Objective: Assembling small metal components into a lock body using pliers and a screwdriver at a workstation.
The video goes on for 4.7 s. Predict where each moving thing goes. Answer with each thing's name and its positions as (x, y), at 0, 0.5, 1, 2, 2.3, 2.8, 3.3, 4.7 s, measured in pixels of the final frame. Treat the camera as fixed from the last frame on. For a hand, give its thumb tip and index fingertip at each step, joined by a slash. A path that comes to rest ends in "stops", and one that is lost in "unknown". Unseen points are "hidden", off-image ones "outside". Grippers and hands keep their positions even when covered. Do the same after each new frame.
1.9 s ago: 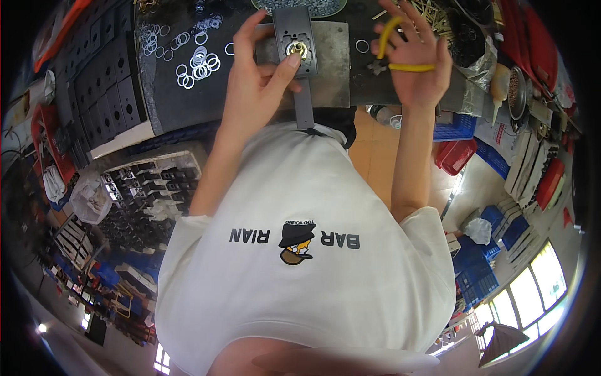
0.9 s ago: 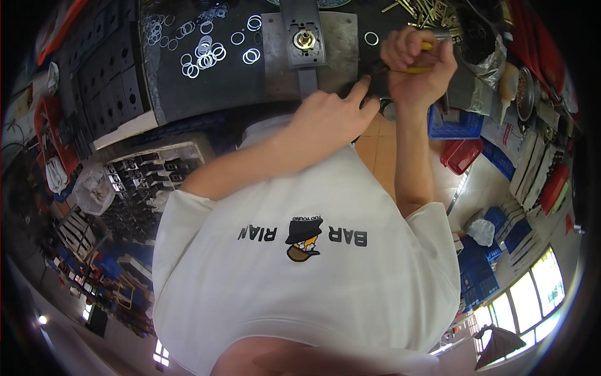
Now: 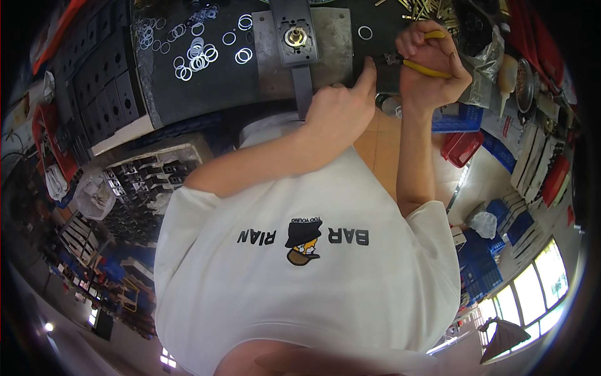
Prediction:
yellow-handled pliers: (417, 56) (402, 53) (334, 14) outside outside outside outside (365, 93)
small dark retaining ring: (372, 58) (364, 60) (280, 38) (279, 36) hidden hidden hidden hidden
left hand: (349, 102)/(367, 72) (336, 111)/(347, 90) (304, 53)/outside (301, 44)/outside (300, 48)/outside (304, 54)/outside (308, 58)/outside (265, 19)/(310, 38)
right hand: (461, 65)/(424, 26) (434, 52)/(405, 44) (391, 12)/(332, 4) outside unknown

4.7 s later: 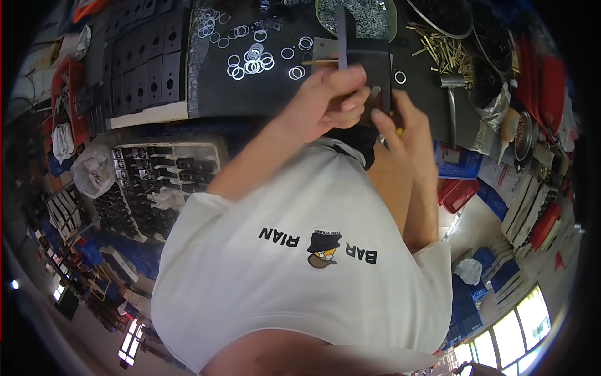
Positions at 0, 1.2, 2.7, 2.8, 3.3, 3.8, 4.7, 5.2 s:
dark gray door handle lock assembly: (364, 68) (404, 154) (357, 98) (368, 107) (422, 160) (387, 110) (337, 57) (301, 40)
yellow-handled pliers: (396, 129) (381, 214) (385, 165) (388, 182) (398, 227) (393, 188) (375, 128) (393, 113)
left hand: (342, 49)/(370, 75) (385, 176)/(382, 144) (377, 134)/(386, 73) (387, 146)/(402, 84) (387, 185)/(387, 175) (378, 134)/(408, 84) (300, 26)/(346, 38) (277, 35)/(290, 32)
right hand: (373, 112)/(381, 97) (396, 180)/(381, 188) (371, 155)/(361, 149) (394, 170)/(376, 162) (417, 206)/(403, 202) (391, 157)/(377, 158) (338, 127)/(359, 123) (367, 105)/(374, 91)

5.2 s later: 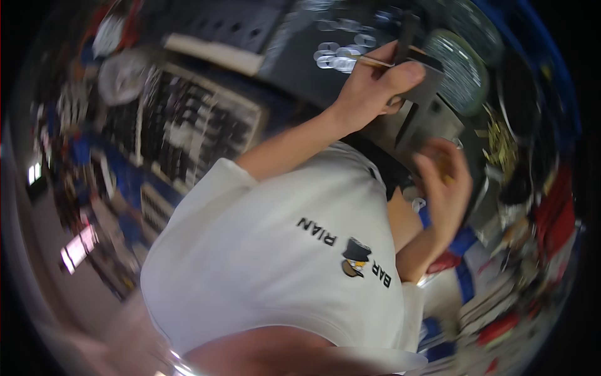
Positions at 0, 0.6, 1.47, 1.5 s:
dark gray door handle lock assembly: (418, 75) (219, 104) stops
yellow-handled pliers: (443, 177) (480, 168) (463, 146) (470, 148)
left hand: (405, 59)/(411, 60) (223, 91)/(224, 96) (234, 106)/(213, 113) (229, 107)/(210, 114)
right hand: (428, 158)/(438, 149) (515, 167)/(489, 144) (482, 133)/(461, 125) (486, 132)/(469, 125)

